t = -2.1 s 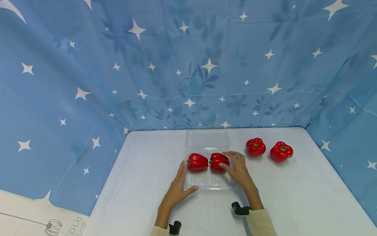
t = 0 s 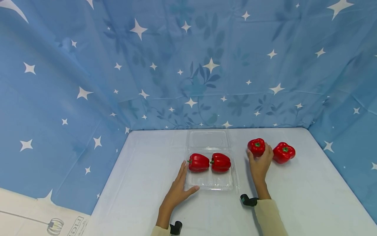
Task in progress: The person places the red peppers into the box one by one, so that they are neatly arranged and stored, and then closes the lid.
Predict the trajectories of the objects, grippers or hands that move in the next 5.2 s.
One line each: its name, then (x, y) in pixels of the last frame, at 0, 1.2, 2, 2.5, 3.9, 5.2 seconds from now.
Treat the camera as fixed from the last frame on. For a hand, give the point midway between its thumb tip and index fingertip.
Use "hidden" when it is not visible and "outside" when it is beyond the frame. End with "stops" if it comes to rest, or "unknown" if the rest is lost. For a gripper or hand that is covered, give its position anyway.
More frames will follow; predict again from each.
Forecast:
red bell pepper: (256, 147) (257, 148) (254, 150) (255, 150) (243, 148) (224, 163)
right hand: (260, 148) (260, 151) (259, 150) (261, 150) (249, 147) (227, 163)

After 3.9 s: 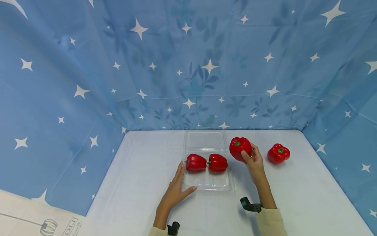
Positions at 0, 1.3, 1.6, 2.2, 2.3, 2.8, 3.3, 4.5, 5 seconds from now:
red bell pepper: (240, 149) (221, 163) (215, 168) (211, 173) (210, 173) (206, 176) (203, 176) (199, 177) (198, 177)
right hand: (246, 148) (224, 163) (217, 169) (213, 173) (212, 174) (207, 177) (206, 176) stops

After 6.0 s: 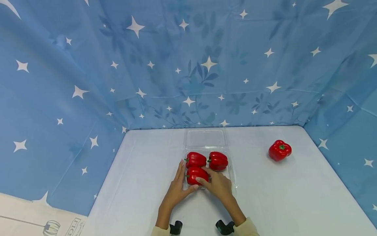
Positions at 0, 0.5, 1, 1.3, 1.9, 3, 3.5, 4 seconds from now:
right hand: (203, 174) (204, 175) (205, 173) (206, 174) (207, 175) (226, 160) (252, 156) (275, 156)

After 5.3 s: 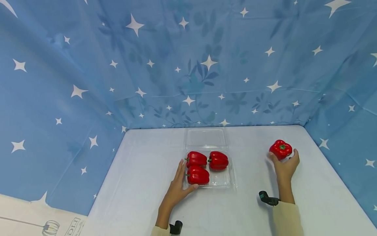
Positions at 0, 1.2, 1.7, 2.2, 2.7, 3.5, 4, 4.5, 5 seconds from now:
red bell pepper: (280, 149) (279, 152) (276, 153) (276, 153) (275, 154) (271, 154) (266, 154) (262, 153) (247, 155)
right hand: (289, 152) (288, 153) (286, 153) (285, 152) (283, 151) (281, 150) (275, 151) (271, 152) (254, 154)

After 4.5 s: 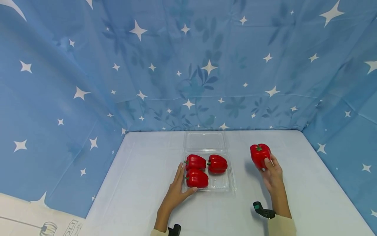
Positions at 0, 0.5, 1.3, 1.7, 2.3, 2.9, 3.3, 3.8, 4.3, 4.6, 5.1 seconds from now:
red bell pepper: (260, 156) (246, 158) (233, 163) (227, 169) (222, 175) (221, 177) stops
right hand: (269, 155) (253, 157) (238, 164) (232, 169) (226, 175) (223, 177) stops

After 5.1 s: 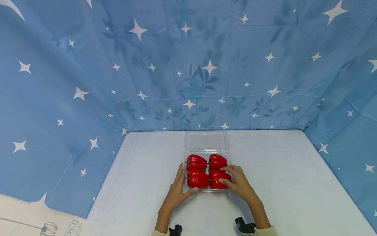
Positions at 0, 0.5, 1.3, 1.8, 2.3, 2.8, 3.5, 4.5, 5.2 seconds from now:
right hand: (223, 177) (223, 177) (226, 174) (233, 164) (240, 151) (236, 145) (232, 147) (232, 147) (236, 152)

